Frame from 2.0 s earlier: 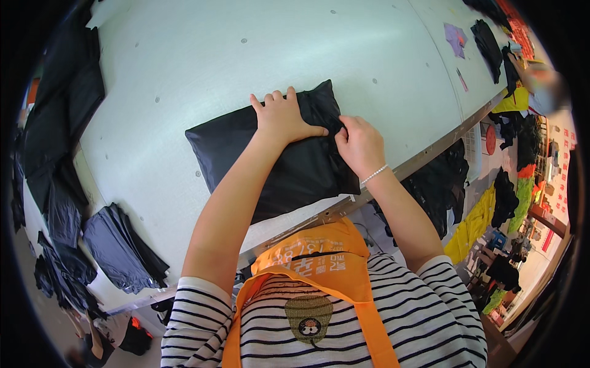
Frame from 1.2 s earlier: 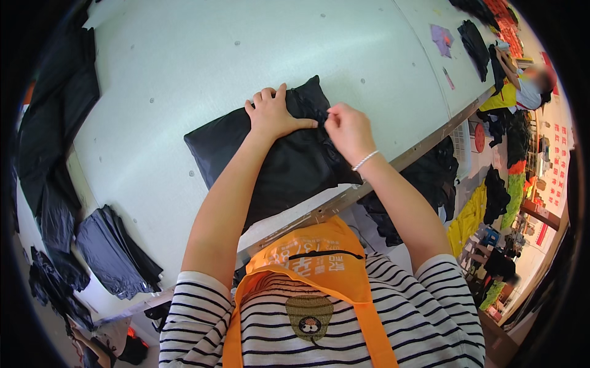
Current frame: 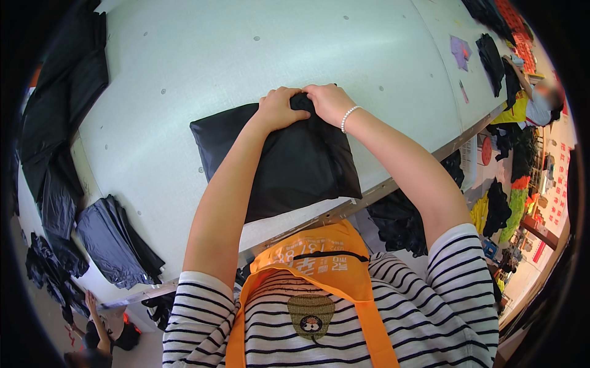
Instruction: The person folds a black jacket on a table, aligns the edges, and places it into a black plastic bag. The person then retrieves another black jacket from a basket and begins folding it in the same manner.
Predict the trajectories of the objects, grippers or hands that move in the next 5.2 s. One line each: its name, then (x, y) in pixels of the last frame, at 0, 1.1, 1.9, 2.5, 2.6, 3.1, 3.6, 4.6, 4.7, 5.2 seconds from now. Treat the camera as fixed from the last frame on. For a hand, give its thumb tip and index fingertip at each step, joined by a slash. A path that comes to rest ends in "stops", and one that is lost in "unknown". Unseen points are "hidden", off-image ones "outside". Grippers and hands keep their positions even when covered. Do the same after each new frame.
black plastic garment package with printed label: (277, 156) (270, 139) (268, 196) (257, 278) stops
black jacket: hidden hidden hidden hidden hidden hidden (418, 188) (470, 200) (465, 210) (413, 339)
left hand: (306, 113)/(299, 95) (322, 87)/(316, 89) (257, 275)/(230, 284) (278, 310)/(277, 314) (290, 303)/(289, 304) (243, 282)/(230, 281) (330, 195)/(316, 181) (431, 254)/(436, 238) (439, 274)/(445, 260) outside
right hand: (310, 95)/(308, 93) (338, 195)/(336, 194) (292, 220)/(281, 192) (257, 292)/(243, 281) (261, 289)/(256, 279) (355, 229)/(356, 226) (427, 230)/(428, 237) (457, 272)/(464, 270) (443, 309)/(446, 310) (418, 262)/(417, 239)

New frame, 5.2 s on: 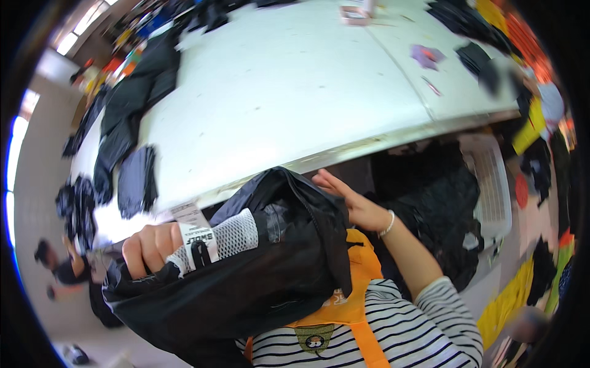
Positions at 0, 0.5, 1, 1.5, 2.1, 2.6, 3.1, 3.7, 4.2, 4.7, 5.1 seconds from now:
black jacket: (249, 271) (185, 258) (141, 189) (274, 115) (264, 114) (253, 106) (262, 117) (258, 118) (261, 107) (252, 105) (258, 116)
left hand: (145, 283)/(147, 284) (113, 258)/(106, 247) (84, 192)/(79, 186) (200, 88)/(197, 98) (200, 107)/(200, 112) (212, 87)/(207, 80) (240, 120)/(245, 128) (226, 81)/(232, 83) (209, 111)/(193, 102) (206, 106)/(199, 100) (263, 123)/(255, 118)
right hand: (330, 216)/(319, 177) (328, 177)/(329, 149) (472, 3)/outside (316, 43)/(321, 44) (300, 55)/(302, 56) (306, 36)/(308, 36) (269, 111)/(271, 111) (258, 129)/(261, 132) (321, 85)/(314, 77) (298, 72)/(300, 70) (296, 61)/(299, 67)

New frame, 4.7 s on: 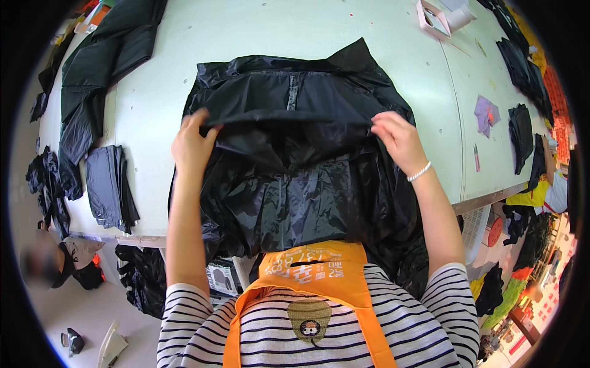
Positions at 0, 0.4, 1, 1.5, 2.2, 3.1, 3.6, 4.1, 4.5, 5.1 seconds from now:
black jacket: (295, 161) (292, 158) (293, 153) (279, 159) (282, 156) (272, 145) (284, 141) (303, 138) (329, 133) (302, 138)
left hand: (216, 127)/(204, 114) (296, 163)/(286, 150) (292, 163)/(286, 156) (298, 193)/(290, 180) (209, 113)/(207, 109) (217, 124)/(213, 117) (290, 114)/(293, 94) (313, 121)/(308, 110) (289, 83)/(281, 71) (293, 81)/(287, 78)
right hand: (374, 129)/(378, 124) (371, 93)/(369, 101) (379, 92)/(377, 91) (357, 103)/(363, 102) (283, 187)/(284, 159) (388, 105)/(392, 92) (299, 140)/(292, 128) (469, 144)/(473, 131) (474, 163)/(480, 155) (372, 91)/(372, 89)

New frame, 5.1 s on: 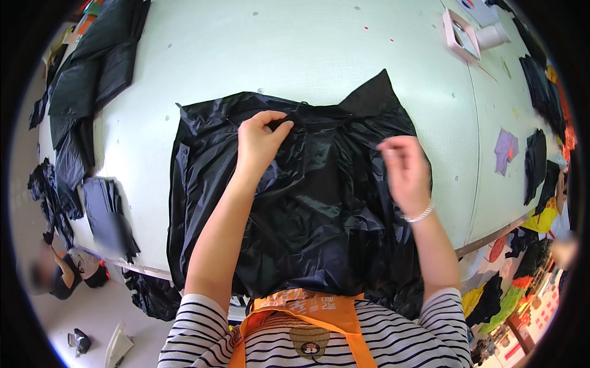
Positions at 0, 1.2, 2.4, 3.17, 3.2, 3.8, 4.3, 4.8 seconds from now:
black jacket: (300, 198) (290, 200) (293, 213) (289, 207) (290, 207) (288, 203) (285, 204) (291, 205)
pink thread snips: hidden (449, 127) (454, 175) stops
left hand: (290, 125)/(283, 119) (283, 171)/(288, 152) (283, 209)/(290, 198) (286, 172)/(285, 162) (286, 167)/(285, 157) (289, 173)/(292, 162) (289, 168)/(292, 152) (287, 146)/(290, 128)
right hand: (388, 149)/(388, 144) (445, 126)/(451, 123) (298, 193)/(303, 179) (294, 175)/(298, 168) (295, 170)/(299, 163) (293, 123)/(292, 118) (303, 169)/(300, 150) (299, 139)/(302, 129)

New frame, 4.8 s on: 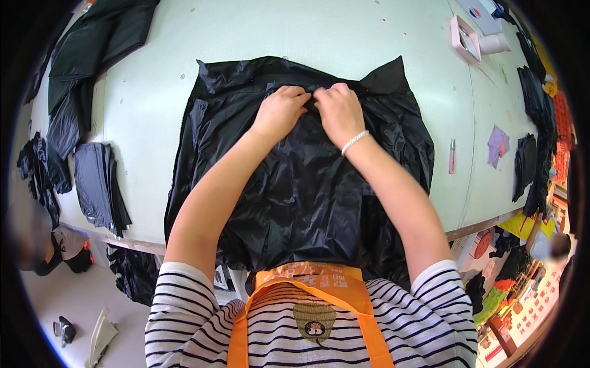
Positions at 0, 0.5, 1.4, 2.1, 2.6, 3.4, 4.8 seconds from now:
black jacket: (302, 170) (303, 163) (300, 166) (319, 158) (326, 160) (322, 163) (302, 210)
pink thread snips: (452, 157) (452, 157) (452, 157) (452, 157) (452, 157) (452, 157) (442, 108)
left hand: (304, 113)/(309, 96) (282, 64)/(282, 59) (339, 98)/(340, 74) (359, 89)/(349, 76) (379, 78)/(364, 83) (372, 68)/(360, 69) (231, 153)/(231, 141)
right hand: (317, 107)/(320, 98) (321, 102)/(318, 92) (348, 85)/(347, 67) (371, 80)/(374, 78) (379, 81)/(382, 78) (377, 77)/(379, 74) (431, 116)/(423, 118)

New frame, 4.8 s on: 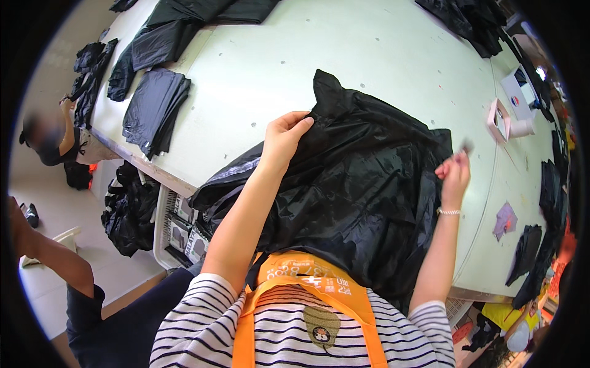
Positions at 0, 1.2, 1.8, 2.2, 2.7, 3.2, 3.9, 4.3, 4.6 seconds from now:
black jacket: (341, 189) (338, 210) (359, 199) (376, 196) (381, 208) (378, 209) (372, 214) stops
pink thread snips: (464, 152) (340, 152) (463, 172) (463, 164) (454, 168) (437, 174) (427, 182) (421, 178) (434, 170)
left hand: (310, 120)/(312, 114) (322, 156)/(322, 148) (308, 146)/(306, 141) (332, 127)/(329, 99) (432, 140)/(414, 145) (417, 144)/(411, 154) (405, 145)/(406, 155) (411, 148)/(408, 159) (410, 149)/(409, 160)
right hand: (454, 153)/(448, 155) (339, 160)/(350, 156) (460, 169)/(459, 172) (453, 158)/(448, 149) (424, 178)/(424, 160) (415, 172)/(418, 169) (425, 187)/(427, 186) (417, 183)/(425, 183) (429, 176)/(431, 174)

